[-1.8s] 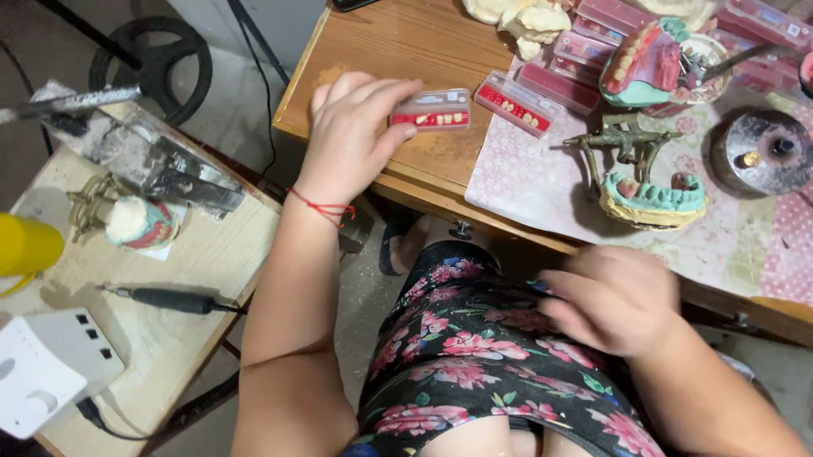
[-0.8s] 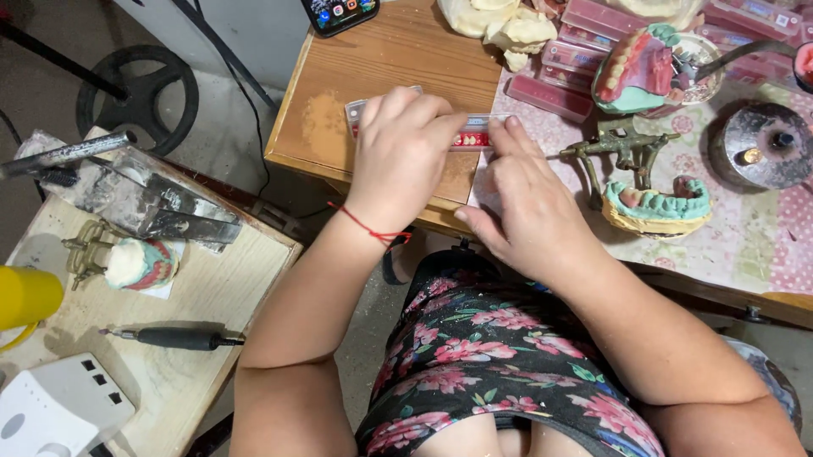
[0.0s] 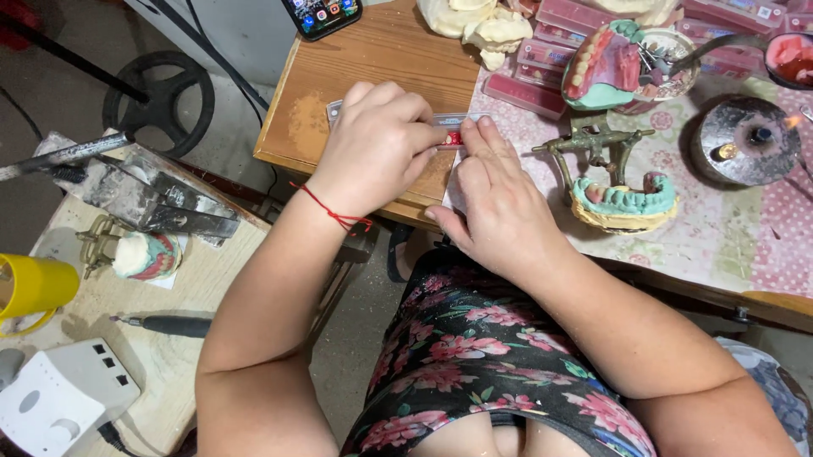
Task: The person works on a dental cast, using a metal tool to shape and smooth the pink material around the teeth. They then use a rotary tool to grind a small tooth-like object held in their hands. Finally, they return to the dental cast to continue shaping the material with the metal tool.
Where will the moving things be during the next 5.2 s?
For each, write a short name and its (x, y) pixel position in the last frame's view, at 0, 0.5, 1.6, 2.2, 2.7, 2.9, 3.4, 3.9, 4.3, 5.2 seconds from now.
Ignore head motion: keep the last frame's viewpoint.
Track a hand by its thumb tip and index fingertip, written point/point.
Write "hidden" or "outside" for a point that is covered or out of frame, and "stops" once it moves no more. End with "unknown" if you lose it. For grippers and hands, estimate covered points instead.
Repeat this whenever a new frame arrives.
small ivory artificial tooth: hidden hidden (409, 368) hidden hidden hidden hidden hidden (320, 328) (302, 329)
corded black rotary handpiece with pink bur: (175, 325) (175, 325) (175, 325) (138, 325) (229, 355) (282, 277) (318, 256) (348, 288) (352, 292) (343, 288)
left hand: (436, 144)/(445, 136) (440, 150)/(441, 141) (402, 396)/(398, 377) (179, 325)/(199, 327) (247, 409)/(244, 407) (132, 390)/(140, 394) (131, 388)/(135, 383) (187, 355)/(188, 361) (316, 339)/(313, 328) (304, 330)/(300, 324)
right hand: (433, 210)/(465, 163) (438, 213)/(468, 169) (409, 348)/(420, 358) (352, 314)/(324, 292) (206, 372)/(194, 379) (254, 292)/(263, 299) (294, 269)/(293, 260) (316, 304)/(328, 311) (326, 331)/(331, 325) (328, 310)/(324, 298)

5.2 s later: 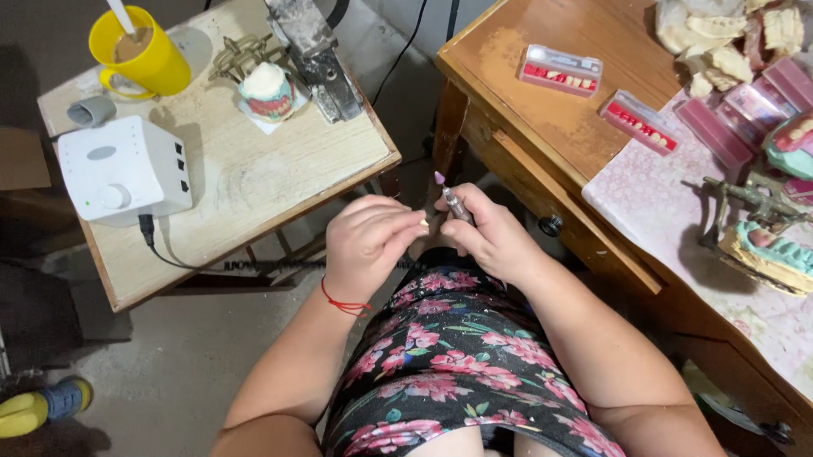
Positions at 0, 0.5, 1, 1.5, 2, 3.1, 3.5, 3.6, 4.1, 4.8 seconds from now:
small ivory artificial tooth: (423, 222) (436, 236) (435, 242) (436, 237) stops
corded black rotary handpiece with pink bur: (460, 213) (451, 238) (446, 237) (445, 233) (448, 232) stops
left hand: (423, 224)/(425, 216) (434, 238)/(438, 227) (433, 241)/(437, 233) (435, 239)/(437, 232) (434, 234)/(435, 230) stops
right hand: (441, 223)/(437, 212) (431, 259)/(457, 252) (436, 257)/(459, 252) (433, 251)/(458, 250) (433, 246)/(459, 244) (433, 239)/(454, 246) (432, 237)/(458, 244) (431, 241)/(458, 243) (430, 245)/(461, 241) (432, 238)/(460, 240)

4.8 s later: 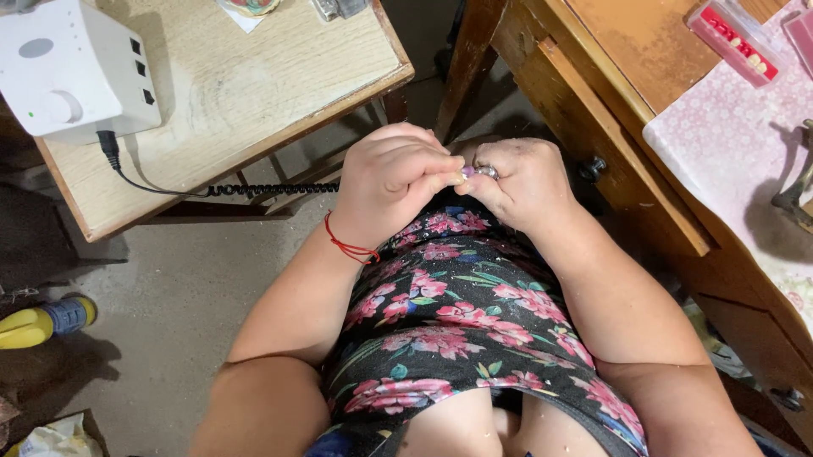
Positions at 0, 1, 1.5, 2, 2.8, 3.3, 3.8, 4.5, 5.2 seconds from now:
corded black rotary handpiece with pink bur: (486, 171) (483, 174) (484, 175) (490, 171) (510, 161) (490, 162) (483, 144) (456, 163) (542, 155)
left hand: (455, 170)/(461, 168) (459, 171)/(465, 166) (460, 169)/(461, 167) (461, 173)/(464, 168) (454, 165)/(459, 158) (432, 188)/(434, 179) (177, 122)/(177, 125) (366, 175)/(371, 163) (536, 178)/(546, 164)
right hand: (454, 178)/(485, 181) (462, 178)/(473, 188) (457, 173)/(474, 187) (454, 180)/(487, 183) (460, 167)/(464, 177) (461, 175)/(454, 174) (444, 163)/(457, 162) (427, 180)/(423, 175) (505, 167)/(508, 176)

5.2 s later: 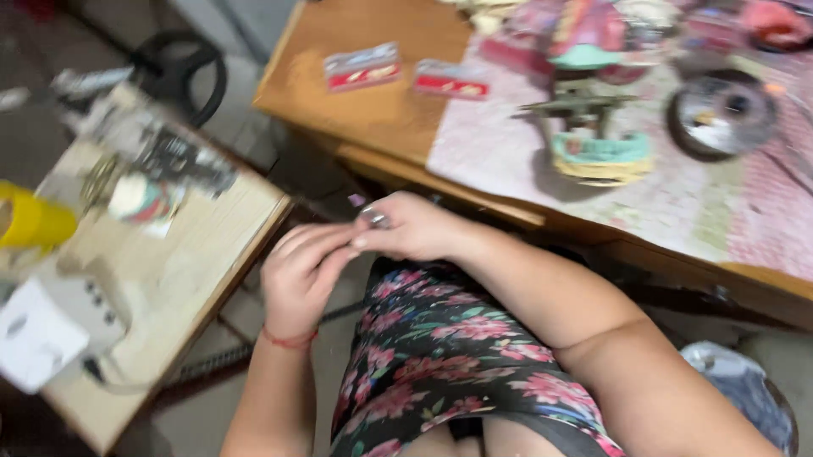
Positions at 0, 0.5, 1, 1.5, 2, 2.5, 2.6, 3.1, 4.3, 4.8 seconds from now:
small ivory artificial tooth: hidden (354, 253) (320, 261) (317, 264) (321, 262) (319, 261) (319, 261) (308, 268) stops
corded black rotary handpiece with pink bur: (376, 220) (386, 224) (368, 242) (357, 251) (362, 245) (359, 247) (359, 247) (349, 253) (340, 257) (337, 256)
left hand: (359, 245)/(358, 233) (348, 252)/(350, 245) (325, 260)/(322, 254) (321, 266)/(316, 257) (324, 260)/(320, 254) (321, 258)/(319, 254) (318, 258)/(318, 256) (306, 266)/(307, 264) stops
right hand: (352, 243)/(362, 246) (356, 248)/(370, 254) (340, 264)/(367, 256) (325, 274)/(365, 259) (331, 260)/(373, 250) (331, 261)/(371, 255) (330, 260)/(370, 255) (320, 268)/(359, 260) (312, 269)/(350, 265) (309, 268)/(349, 263)

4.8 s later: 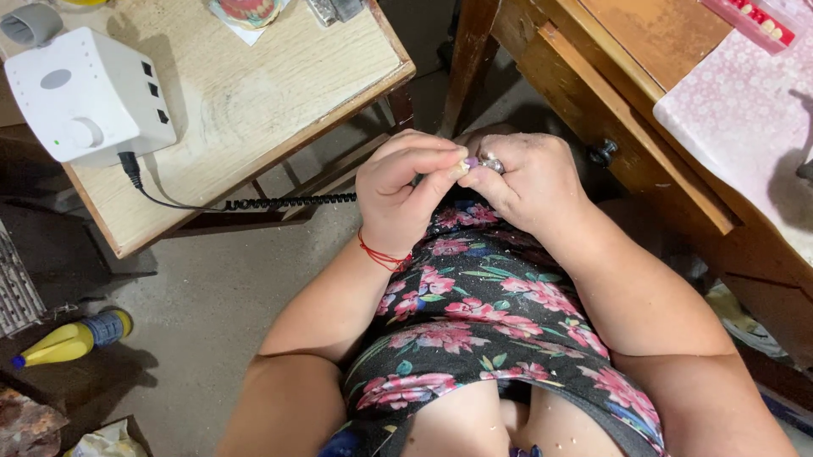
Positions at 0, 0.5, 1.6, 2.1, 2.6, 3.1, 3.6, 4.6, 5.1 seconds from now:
corded black rotary handpiece with pink bur: (492, 164) (495, 164) (522, 151) (511, 155) (480, 141) (431, 151) (185, 100) (226, 104) (226, 104)
left hand: (465, 163)/(464, 156) (465, 160)/(465, 154) (456, 160)/(464, 153) (461, 166)/(464, 162) (194, 144)/(201, 137) (299, 182)/(299, 182) (241, 142)/(235, 136) outside outside
right hand: (457, 164)/(493, 178) (460, 163)/(495, 175) (467, 157)/(466, 154) (469, 163)/(471, 160) (446, 156)/(479, 159) (390, 121)/(408, 122) (404, 129)/(388, 96) outside outside

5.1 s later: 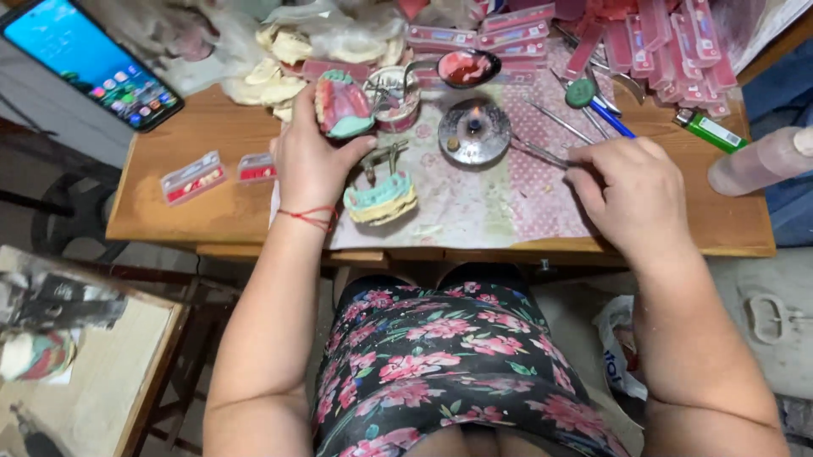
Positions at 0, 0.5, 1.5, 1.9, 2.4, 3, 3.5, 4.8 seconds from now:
hinged articulator with teal dental casts and pink wax: (365, 155) (368, 164) (402, 219) (400, 220) (409, 219) (400, 226) stops
slim metal wax sculpting tool: (546, 155) (559, 147) (537, 50) (536, 49) (544, 108) (506, 153) (501, 163) (538, 54)
left hand: (372, 142)/(317, 87) (372, 151)/(318, 105) (428, 206)/(428, 161) (428, 209)/(429, 161) (429, 200)/(431, 153) (427, 205)/(430, 150) (426, 207)/(433, 151) (421, 213)/(429, 158)
right hand: (572, 171)/(576, 161) (581, 162)/(553, 149) (558, 52)/(545, 55) (567, 51)/(548, 52) (576, 104)/(555, 106) (549, 155)/(530, 155) (544, 168)/(528, 164) (565, 44)/(544, 55)

